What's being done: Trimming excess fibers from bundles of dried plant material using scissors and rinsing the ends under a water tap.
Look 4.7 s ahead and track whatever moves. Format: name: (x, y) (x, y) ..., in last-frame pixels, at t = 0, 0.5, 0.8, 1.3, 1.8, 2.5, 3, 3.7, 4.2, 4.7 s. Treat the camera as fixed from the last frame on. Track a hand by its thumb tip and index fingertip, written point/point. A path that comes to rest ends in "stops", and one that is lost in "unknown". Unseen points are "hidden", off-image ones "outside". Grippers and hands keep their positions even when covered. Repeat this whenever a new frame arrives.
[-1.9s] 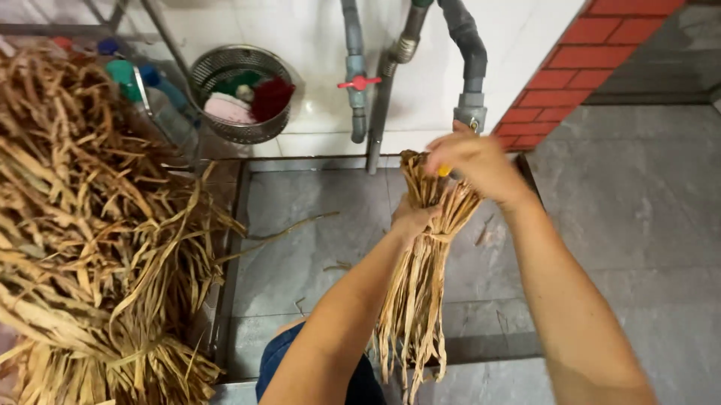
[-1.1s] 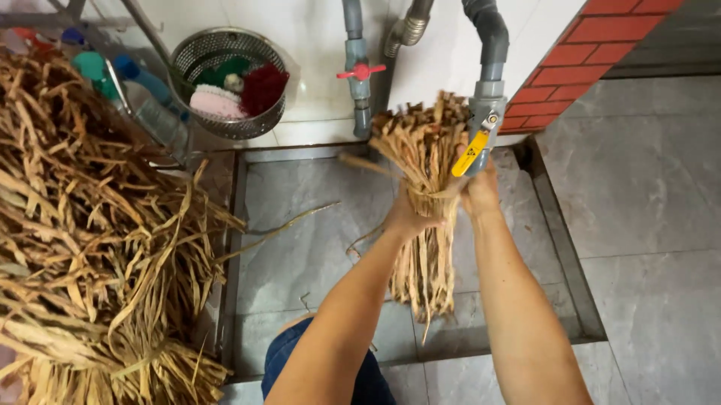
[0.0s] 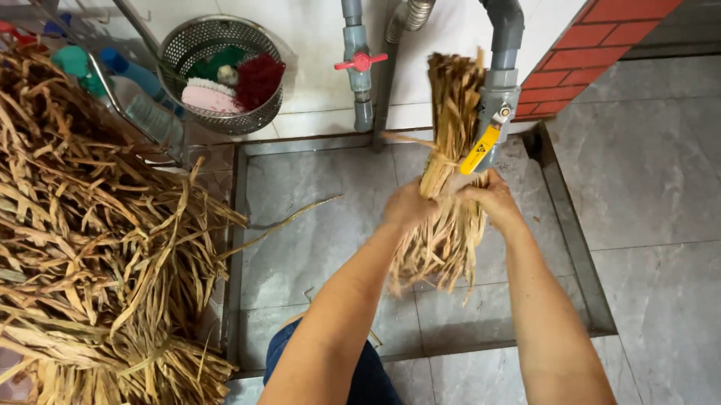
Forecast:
short tied bundle of dried stalks: (445, 186) (426, 226) (419, 249) (429, 261) (440, 214) (432, 223) (438, 211) (425, 220) (424, 231) (415, 230)
yellow tap lever: (481, 149) (481, 149) (481, 149) (481, 149) (481, 149) (481, 149) (481, 149) (481, 149) (481, 149) (480, 173)
left hand: (434, 208)/(429, 181) (426, 240)/(415, 215) (441, 214)/(431, 202) (445, 201)/(442, 198) (450, 229)/(410, 177) (432, 198)/(420, 186) (421, 229)/(411, 208) (442, 219)/(399, 176) (441, 228)/(414, 203) (433, 234)/(413, 197)
right hand: (464, 192)/(468, 179) (452, 214)/(441, 205) (454, 196)/(456, 185) (465, 193)/(470, 176) (503, 153)/(525, 146) (421, 238)/(435, 223) (442, 223)/(445, 220) (426, 226)/(431, 221) (521, 177)/(527, 158) (456, 189)/(468, 160)

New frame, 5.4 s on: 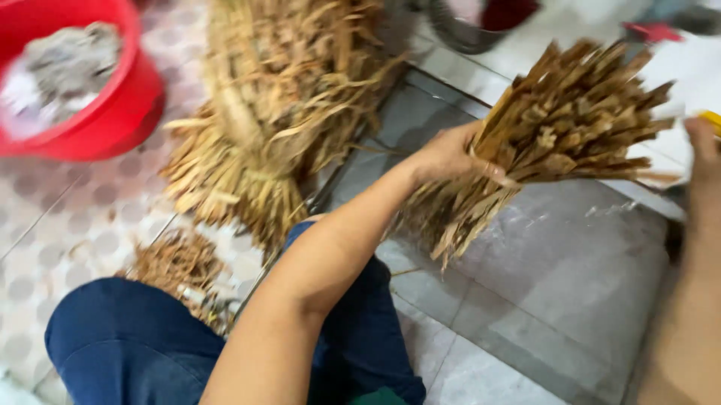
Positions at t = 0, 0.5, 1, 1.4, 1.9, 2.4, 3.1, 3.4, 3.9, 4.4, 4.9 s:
short tied bundle of dried stalks: (513, 146) (201, 90) outside outside outside outside outside outside stops
long tied bundle of dried stalks: (282, 107) (282, 107) (282, 107) (282, 107) (282, 107) (282, 107) (282, 107) (282, 107) (282, 107) (232, 99) outside
metal scissors: hidden hidden hidden hidden hidden hidden (204, 252) (214, 267) (202, 282) (189, 298) (172, 318)
left hand: (499, 179)/(498, 132) (254, 59)/(232, 26) outside outside outside outside outside outside (272, 164)/(241, 145) (247, 166)/(221, 147) outside

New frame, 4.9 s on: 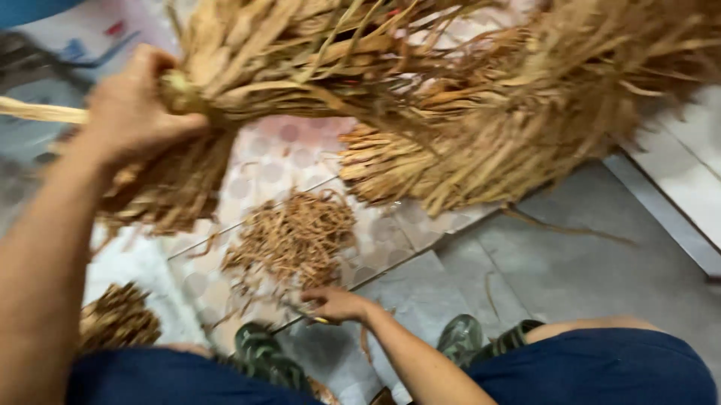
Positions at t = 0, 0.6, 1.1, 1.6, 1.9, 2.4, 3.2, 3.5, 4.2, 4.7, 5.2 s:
long tied bundle of dried stalks: (242, 73) (83, 160) (170, 281) (216, 286) (216, 286) (237, 267) (249, 269) (239, 271) (231, 271) stops
metal scissors: (304, 312) (325, 293) (323, 296) (379, 246) (355, 258) (330, 258) (349, 252) (353, 241) (312, 299) (310, 281) (325, 266)
left hand: (204, 123)/(174, 60) (58, 199)/outside (105, 320)/(88, 311) (136, 330)/(135, 312) (182, 275)/(164, 282) (254, 278)/(253, 252) (275, 297)/(266, 279) (269, 278)/(267, 275) (240, 248)/(249, 253) (256, 250)/(258, 250) (253, 253)/(254, 250)
right hand: (306, 315)/(299, 297) (322, 300)/(322, 280) (321, 301)/(322, 296) (372, 243)/(372, 241) (345, 259)/(352, 251) (328, 269)/(331, 255) (338, 253)/(340, 250) (341, 246)/(345, 236) (301, 315)/(306, 292) (301, 295)/(302, 287) (313, 277)/(318, 267)

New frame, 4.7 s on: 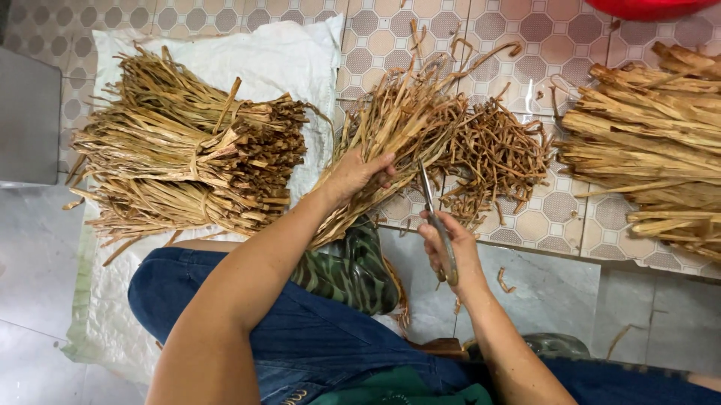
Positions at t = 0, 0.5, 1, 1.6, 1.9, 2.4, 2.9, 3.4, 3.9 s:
metal scissors: (435, 219) (461, 212) (451, 214) (479, 206) (445, 211) (475, 207) (446, 217) (507, 204) (456, 218)
left hand: (393, 157)/(391, 155) (387, 158)/(387, 153) (399, 174)/(398, 163) (401, 179)/(401, 165) (406, 189)/(406, 173) (414, 199)/(413, 181) (418, 205)/(420, 181) (407, 174)/(410, 176) (398, 168)/(399, 168)
right hand: (418, 228)/(419, 218) (444, 218)/(447, 207) (432, 219)/(442, 198) (457, 214)/(457, 203) (437, 218)/(430, 213) (450, 214)/(453, 205) (428, 233)/(446, 211) (484, 203)/(484, 200) (439, 222)/(444, 209)

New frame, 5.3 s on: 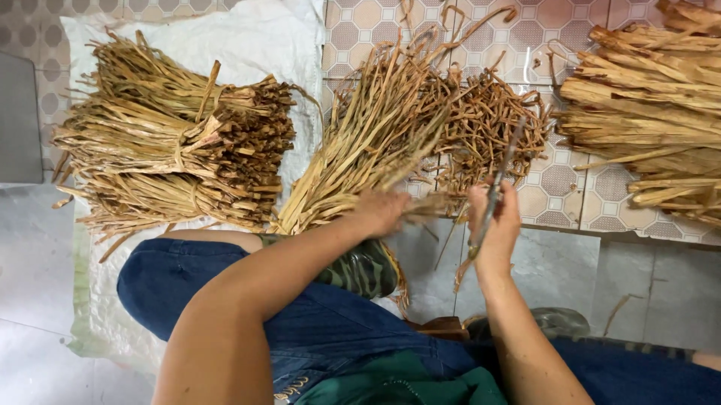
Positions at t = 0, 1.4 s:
metal scissors: (492, 194) (462, 205)
right hand: (469, 190)/(476, 184) (455, 202)/(461, 192)

